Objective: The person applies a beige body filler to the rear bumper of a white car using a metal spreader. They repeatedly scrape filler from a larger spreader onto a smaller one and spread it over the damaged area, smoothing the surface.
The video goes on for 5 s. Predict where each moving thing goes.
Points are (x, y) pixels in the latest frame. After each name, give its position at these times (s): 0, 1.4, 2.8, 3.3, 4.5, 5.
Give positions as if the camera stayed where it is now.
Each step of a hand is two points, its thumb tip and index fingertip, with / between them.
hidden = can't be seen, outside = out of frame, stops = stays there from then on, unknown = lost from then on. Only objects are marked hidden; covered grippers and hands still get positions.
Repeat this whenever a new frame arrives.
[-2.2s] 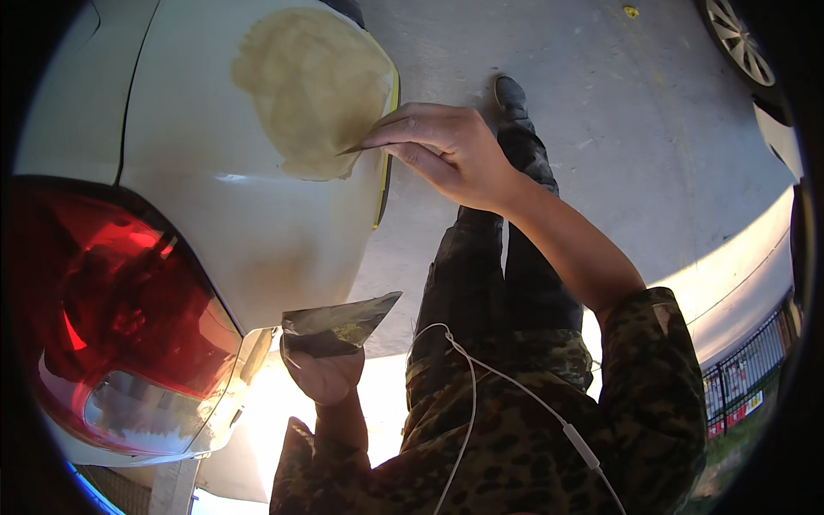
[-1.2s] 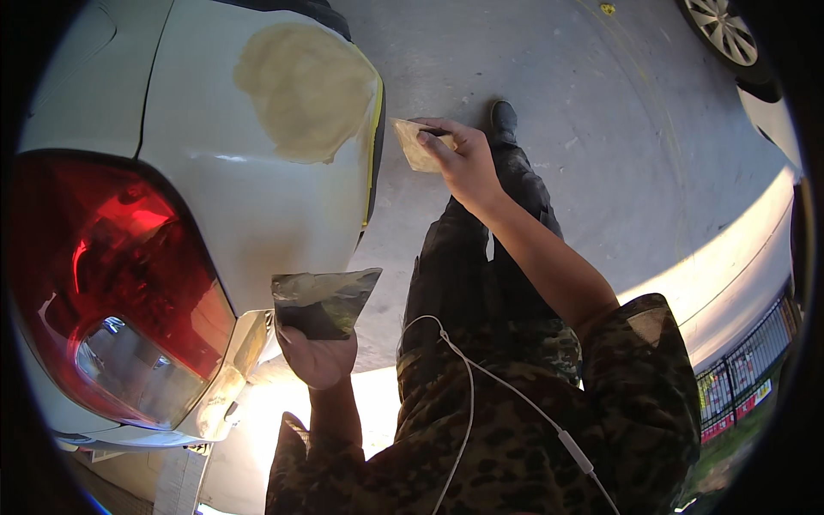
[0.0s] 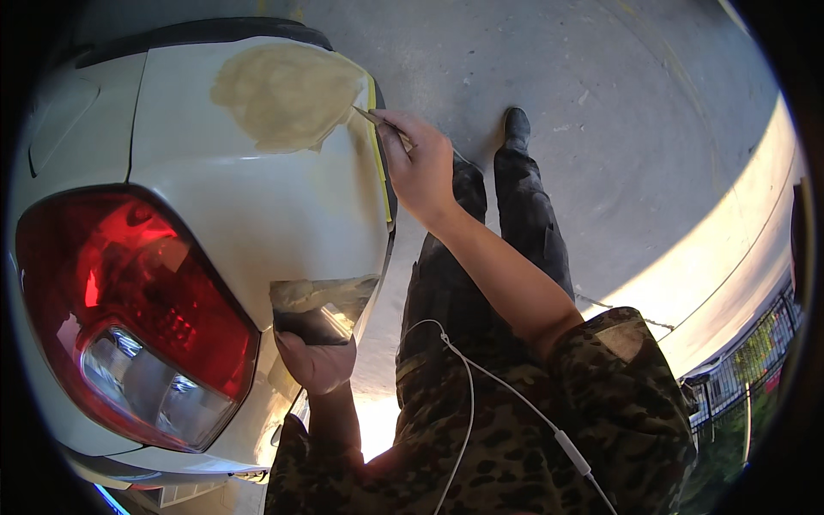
dark rectangular metal spreader: (376, 124) (336, 133) (348, 101) (371, 87) (384, 93) (362, 115)
wide filler-smeared metal scraper: (321, 310) (320, 301) (316, 298) (319, 297) (317, 294) (311, 299)
left hand: (277, 350)/(276, 288) (278, 346)/(277, 275) (280, 328)/(276, 284) (282, 325)/(275, 281) (277, 328)/(275, 278) (271, 338)/(273, 288)
right hand: (382, 131)/(374, 117) (369, 139)/(354, 124) (364, 102)/(352, 98) (376, 92)/(369, 85) (386, 97)/(384, 89) (371, 119)/(364, 109)

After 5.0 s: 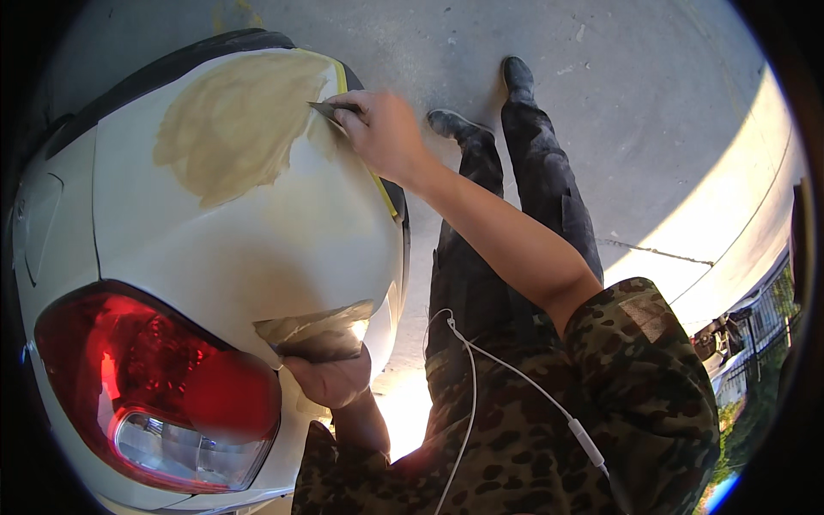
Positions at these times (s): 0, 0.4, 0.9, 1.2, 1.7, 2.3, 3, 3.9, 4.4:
dark rectangular metal spreader: (331, 112) (297, 173) (343, 115) (332, 109) (347, 105) (344, 138) (314, 159) (331, 125) (328, 93)
wide filler-smeared metal scraper: (317, 332) (321, 334) (315, 339) (318, 338) (323, 333) (323, 328) (322, 321) (322, 304) (318, 315)
left hand: (284, 379)/(273, 331) (280, 382)/(264, 322) (283, 378)/(263, 334) (282, 383)/(263, 331) (286, 375)/(270, 323) (285, 371)/(268, 320) (281, 361)/(269, 303) (276, 348)/(276, 293) (278, 353)/(269, 301)
right hand: (342, 115)/(333, 105) (325, 180)/(308, 168) (353, 118)/(347, 108) (343, 110)/(337, 103) (356, 105)/(349, 98) (354, 128)/(346, 117) (325, 165)/(311, 147) (340, 126)/(335, 124) (332, 98)/(326, 91)

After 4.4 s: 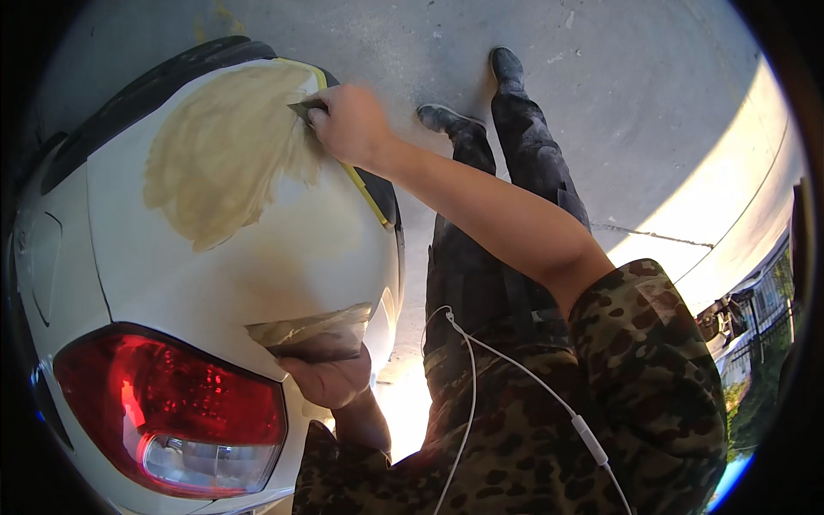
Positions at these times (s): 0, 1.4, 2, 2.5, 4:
dark rectangular metal spreader: (306, 112) (346, 161) (309, 161) (294, 185) (289, 178)
wide filler-smeared metal scraper: (312, 333) (311, 342) (323, 341) (331, 359) (330, 359)
left hand: (279, 370)/(267, 325) (282, 375)/(267, 325) (284, 375)/(276, 337) (294, 402)/(276, 347) (301, 396)/(281, 342)
right hand: (311, 118)/(306, 109) (343, 153)/(334, 147) (323, 160)/(315, 153) (309, 191)/(296, 176) (309, 218)/(275, 228)

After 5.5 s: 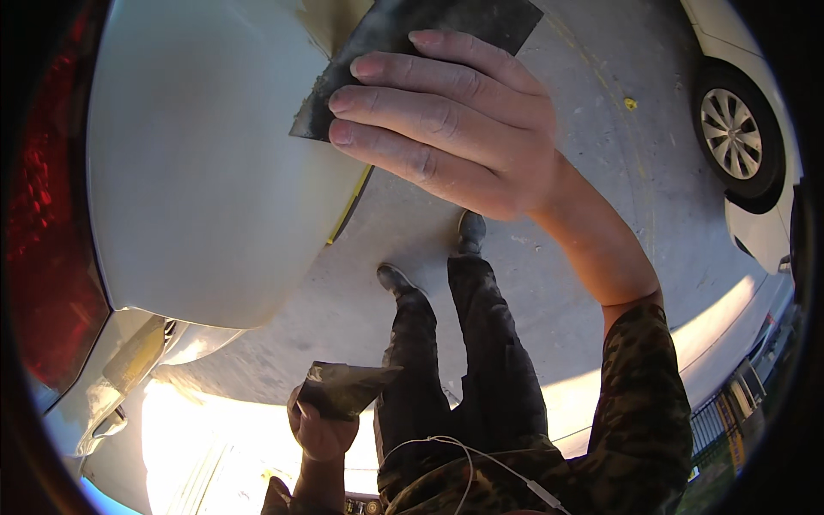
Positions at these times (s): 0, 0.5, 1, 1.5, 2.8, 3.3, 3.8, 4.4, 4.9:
dark rectangular metal spreader: (409, 45) (420, 109) (413, 54) (418, 80) (427, 82) (416, 93) (373, 104) (431, 28) (425, 70)
wide filler-smeared metal scraper: (345, 389) (357, 381) (357, 381) (362, 377) (367, 386) (366, 391) (363, 392) (371, 388) (371, 382)
left hand: (298, 411)/(307, 378) (311, 402)/(326, 371) (308, 401)/(327, 372) (315, 396)/(333, 367) (317, 407)/(339, 374) (317, 412)/(337, 376) (314, 414)/(331, 380) (317, 410)/(337, 370) (321, 401)/(341, 370)
right hand: (380, 140)/(359, 133) (394, 173)/(373, 170) (377, 131)/(349, 124) (390, 142)/(375, 135) (380, 152)/(377, 135) (406, 144)/(397, 118) (400, 154)/(390, 128) (374, 120)/(357, 104) (370, 142)/(353, 128)

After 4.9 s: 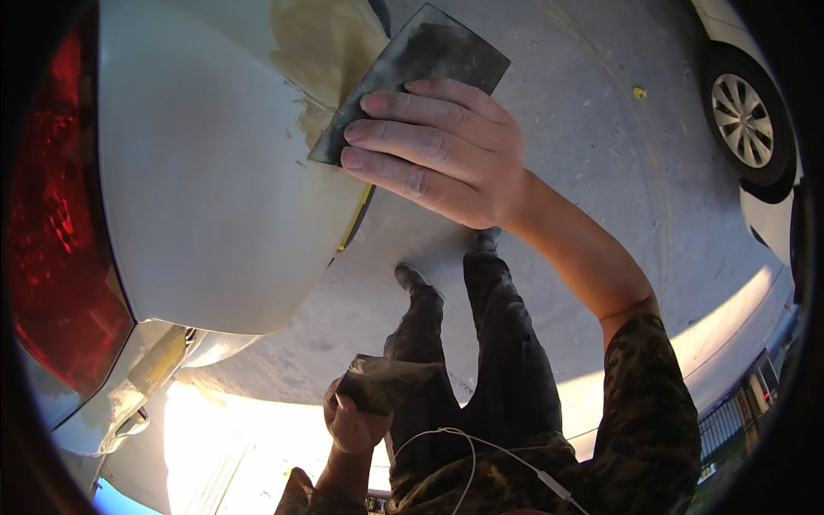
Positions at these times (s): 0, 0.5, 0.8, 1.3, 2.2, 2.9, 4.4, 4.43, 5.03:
dark rectangular metal spreader: (412, 85) (415, 66) (411, 77) (347, 72) (386, 178) (449, 293) (416, 104) (416, 104) (421, 92)
wide filler-smeared metal scraper: (382, 382) (387, 378) (386, 378) (388, 380) (292, 394) (260, 357) hidden hidden (42, 220)
left hand: (335, 401)/(354, 371) (337, 399)/(355, 367) (338, 403)/(352, 363) (337, 405)/(352, 365) (234, 405)/(250, 362) (200, 357)/(232, 314) (31, 298)/(42, 258) (32, 284)/(47, 245) (36, 222)/(61, 182)
right hand: (366, 158)/(347, 148) (380, 148)/(361, 133) (383, 136)/(364, 122) (397, 116)/(364, 107) (404, 168)/(402, 146) (491, 281)/(484, 259) (420, 80)/(415, 87) (420, 79)/(415, 86) (427, 91)/(416, 93)

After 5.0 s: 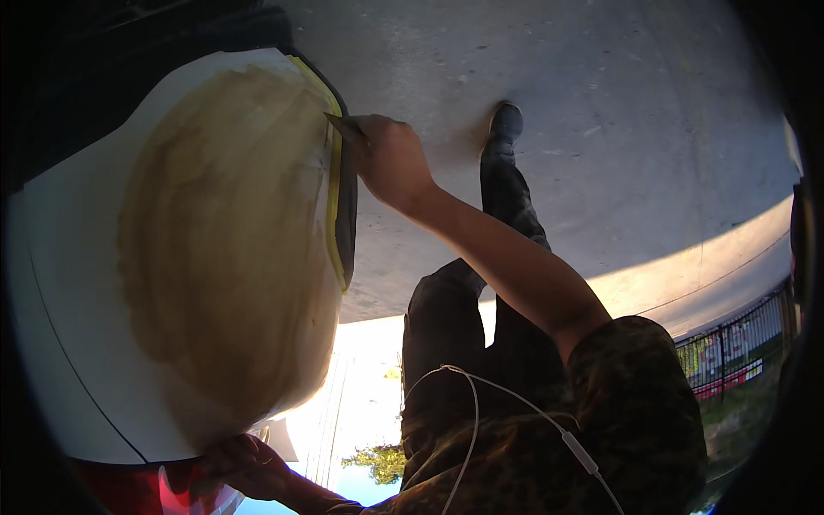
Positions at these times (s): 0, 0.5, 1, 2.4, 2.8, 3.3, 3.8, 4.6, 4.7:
dark rectangular metal spreader: (346, 130) (332, 130) (317, 131) (311, 166) (330, 107) (323, 118) (304, 84) (356, 101) (349, 108)
wide filler-smeared metal scraper: (219, 476) (208, 483) (201, 484) (184, 476) (182, 476) (185, 479) (193, 489) (190, 481) (193, 481)
left hand: (212, 474)/(212, 466) (192, 467)/(206, 464) (193, 479)/(194, 470) (199, 461)/(168, 455) (201, 459)/(165, 459) (208, 458)/(168, 468) (205, 464)/(178, 466) (193, 475)/(168, 464) (192, 477)/(166, 467)
right hand: (350, 132)/(343, 129) (335, 183)/(324, 162) (338, 145)/(325, 132) (337, 181)/(315, 166) (338, 117)/(325, 110) (339, 127)/(325, 124) (312, 84)/(303, 82) (345, 88)/(341, 82) (337, 93)/(335, 87)

